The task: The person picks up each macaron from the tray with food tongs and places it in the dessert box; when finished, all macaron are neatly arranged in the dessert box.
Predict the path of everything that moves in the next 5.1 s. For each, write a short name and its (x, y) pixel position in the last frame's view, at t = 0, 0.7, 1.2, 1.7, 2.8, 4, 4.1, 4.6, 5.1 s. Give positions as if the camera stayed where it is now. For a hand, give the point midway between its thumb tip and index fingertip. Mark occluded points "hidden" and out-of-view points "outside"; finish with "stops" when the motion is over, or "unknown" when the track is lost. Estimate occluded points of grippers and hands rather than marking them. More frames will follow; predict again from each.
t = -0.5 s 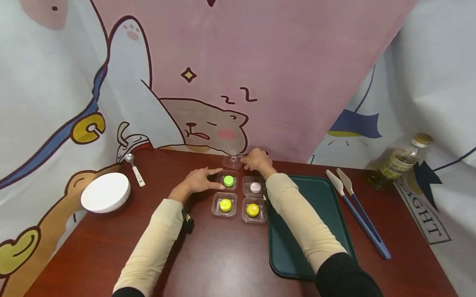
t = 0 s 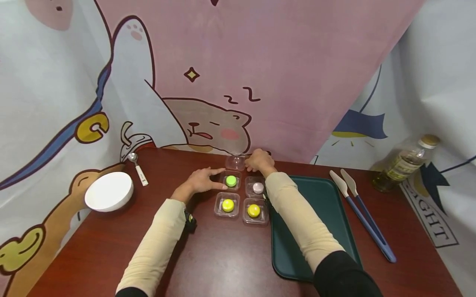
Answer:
clear plastic dessert box lid: (236, 163) (238, 158) (241, 159) (242, 164) (240, 159) (237, 168) (237, 169) (235, 173) (232, 176)
right hand: (253, 165) (256, 163) (257, 165) (259, 169) (258, 162) (251, 169) (252, 171) (249, 173) (245, 177)

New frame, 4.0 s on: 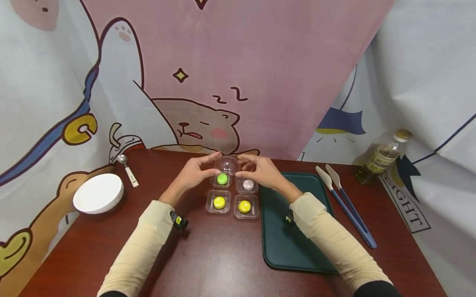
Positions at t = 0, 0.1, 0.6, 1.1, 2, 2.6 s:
clear plastic dessert box lid: (227, 165) (227, 166) (225, 171) (222, 174) stops
left hand: (226, 162) (226, 163) (223, 170) (219, 173) stops
right hand: (241, 167) (241, 168) (239, 171) (235, 175) stops

